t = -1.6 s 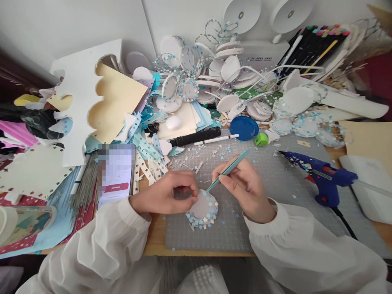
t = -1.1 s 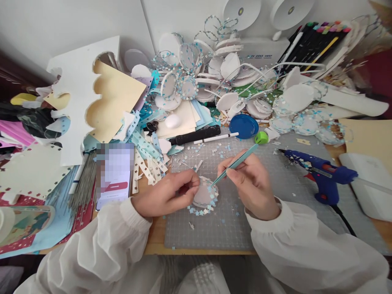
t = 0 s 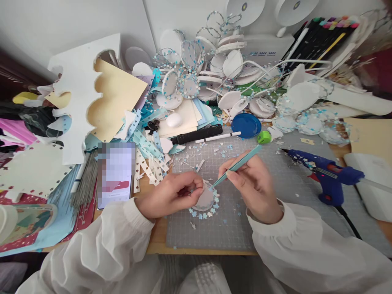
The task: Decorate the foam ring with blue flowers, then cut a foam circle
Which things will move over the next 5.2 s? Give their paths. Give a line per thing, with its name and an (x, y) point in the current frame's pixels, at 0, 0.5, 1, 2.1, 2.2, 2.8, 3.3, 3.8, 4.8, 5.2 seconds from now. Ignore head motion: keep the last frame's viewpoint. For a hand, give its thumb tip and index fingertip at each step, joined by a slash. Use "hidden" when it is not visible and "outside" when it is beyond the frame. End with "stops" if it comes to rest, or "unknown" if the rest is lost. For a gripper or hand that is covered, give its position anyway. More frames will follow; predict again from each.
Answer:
teal tweezers: (238, 165) (231, 164) (228, 161) (225, 159) (227, 160) (233, 162) (235, 158) (245, 154) (206, 160) (227, 154)
white foam disc with blue flower ring: (205, 200) (204, 200) (206, 204) (204, 200) (204, 197) (205, 200) (205, 200) (208, 207) stops
left hand: (200, 193)/(197, 195) (199, 193)/(197, 195) (201, 195)/(199, 197) (198, 185)/(197, 191) (198, 184)/(196, 191) (200, 188)/(195, 196) (200, 187)/(195, 197) (207, 198)/(202, 201) (196, 201)/(195, 208) (193, 187)/(190, 197)
right hand: (229, 171)/(230, 171) (226, 168)/(224, 168) (228, 159)/(226, 162) (226, 156)/(224, 160) (226, 156)/(225, 158) (226, 165)/(228, 160) (231, 157)/(233, 156) (230, 153)/(238, 153) (193, 161)/(197, 164) (213, 157)/(220, 158)

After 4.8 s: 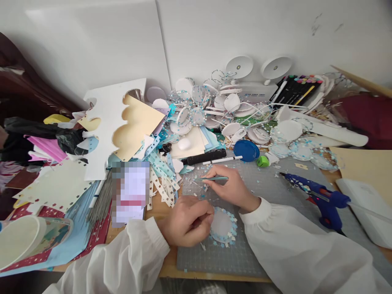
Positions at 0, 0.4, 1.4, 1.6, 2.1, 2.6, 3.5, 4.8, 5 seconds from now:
teal tweezers: (216, 179) (235, 175) (242, 189) (240, 192) (284, 172) (288, 236) (194, 209) (200, 223) (200, 223)
blue hot glue gun: (322, 197) (322, 197) (322, 197) (322, 197) (322, 197) (322, 197) (322, 197) (278, 198) (279, 197)
left hand: (210, 217)/(210, 224) (207, 204)/(204, 213) (208, 193)/(209, 194) (210, 195)/(211, 196) (203, 187)/(204, 188) (201, 186)/(204, 187) (203, 186)/(199, 204) (217, 206)/(200, 225) (217, 207)/(201, 225)
right hand: (205, 179)/(208, 183) (223, 177)/(229, 178) (233, 192)/(241, 190) (230, 195)/(239, 194) (278, 172)/(289, 173) (257, 220)/(268, 226) (317, 216)/(317, 202) (263, 205)/(276, 222) (263, 205)/(281, 224)

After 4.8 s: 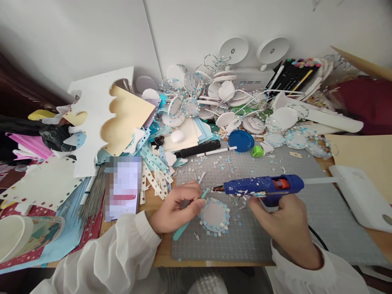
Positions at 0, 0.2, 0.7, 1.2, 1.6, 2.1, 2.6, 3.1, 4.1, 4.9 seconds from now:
teal tweezers: (190, 216) (190, 216) (190, 219) (197, 213) (198, 214) (238, 190) (233, 179) (227, 180) (227, 177) (224, 179)
blue hot glue gun: (269, 188) (270, 187) (294, 178) (310, 179) stops
left hand: (207, 199)/(191, 218) (207, 199)/(192, 218) (207, 199)/(196, 219) (204, 190)/(207, 207) (199, 187)/(198, 205) (211, 202)/(209, 203) (223, 241)/(217, 200) (223, 237)/(215, 201) (223, 238)/(213, 201) (223, 235)/(211, 201)
right hand: (255, 195)/(267, 211) (255, 195)/(271, 213) (274, 184)/(285, 190) (301, 197)/(320, 199) (225, 217)/(212, 203) (228, 189)/(221, 190) (230, 181)/(226, 182) (224, 184)/(222, 184) (224, 180)/(221, 180) (220, 180)/(221, 183)

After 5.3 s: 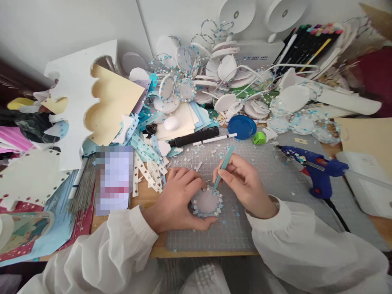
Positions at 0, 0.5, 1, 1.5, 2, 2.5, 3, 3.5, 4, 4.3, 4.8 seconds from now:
teal tweezers: (223, 169) (221, 168) (220, 167) (223, 166) (223, 168) (221, 168) (219, 168) (217, 171) (233, 161) (236, 159) (226, 184)
white foam disc with blue flower ring: (207, 203) (208, 203) (209, 204) (211, 204) (212, 202) (213, 203) (213, 202) (213, 203) (209, 202) (202, 199) (198, 183)
left hand: (215, 220)/(207, 191) (218, 223)/(209, 191) (218, 223)/(210, 190) (214, 212)/(208, 181) (201, 194)/(203, 196) (202, 193)/(204, 197) (202, 193)/(203, 197) (204, 192)/(205, 194) (204, 193)/(205, 197) (198, 181)/(197, 189) (196, 183)/(199, 182)
right hand: (219, 169)/(219, 174) (217, 170)/(216, 174) (216, 168)/(216, 172) (220, 166)/(219, 171) (220, 167)/(220, 169) (219, 165)/(219, 169) (216, 165)/(216, 171) (216, 166)/(215, 170) (231, 155)/(230, 160) (230, 165)/(230, 172) (208, 190)/(215, 197)

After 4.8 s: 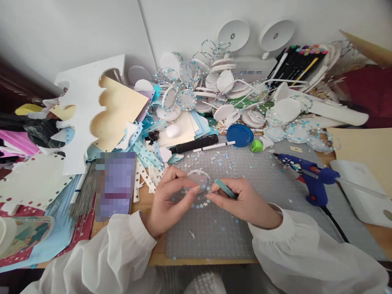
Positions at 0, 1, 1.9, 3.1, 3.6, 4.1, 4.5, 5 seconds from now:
teal tweezers: (225, 189) (230, 218) (228, 199) (234, 194) (248, 173) (238, 173) (239, 176) (241, 185)
white foam disc with blue flower ring: (198, 189) (207, 185) (201, 181) (207, 189) (212, 178) (211, 192) (212, 196) (212, 203)
left hand: (197, 188)/(199, 188) (200, 201)/(206, 194) (189, 195)/(205, 191) (201, 198)/(207, 198) (132, 155)/(135, 161) (78, 215)/(69, 231) (141, 198)/(144, 201) (220, 235)/(222, 182)
right hand: (207, 196)/(215, 203) (215, 202)/(209, 201) (221, 193)/(215, 200) (220, 192)/(217, 197) (231, 174)/(229, 183) (226, 180)/(228, 188) (227, 183)/(229, 191) (226, 190)/(226, 200)

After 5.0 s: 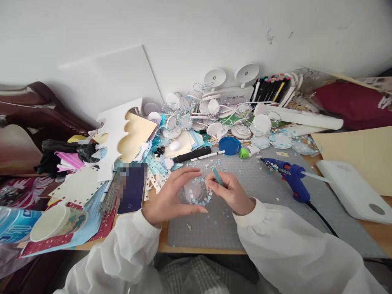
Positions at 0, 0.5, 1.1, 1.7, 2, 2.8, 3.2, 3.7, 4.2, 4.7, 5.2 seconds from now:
teal tweezers: (218, 177) (214, 178) (217, 177) (213, 182) (214, 180) (234, 164) (225, 159) (210, 176) (208, 180) (208, 179) (227, 157)
white foam disc with blue flower ring: (197, 190) (191, 187) (193, 190) (189, 189) (189, 187) (193, 193) (194, 205) (188, 202) stops
left hand: (205, 216)/(204, 175) (196, 211)/(197, 176) (199, 215)/(198, 177) (200, 207)/(196, 177) (200, 202)/(192, 175) (199, 218)/(200, 181) (196, 244)/(209, 192) (186, 179)/(188, 180) (186, 184)/(186, 190) (186, 185)/(183, 192) (173, 166)/(169, 179)
right hand: (206, 180)/(209, 190) (202, 181)/(206, 192) (202, 181)/(204, 191) (198, 187)/(204, 195) (199, 186)/(208, 195) (237, 147)/(223, 161) (222, 155)/(216, 157) (208, 180)/(201, 179) (209, 183)/(201, 182) (212, 174)/(207, 179) (224, 155)/(222, 156)

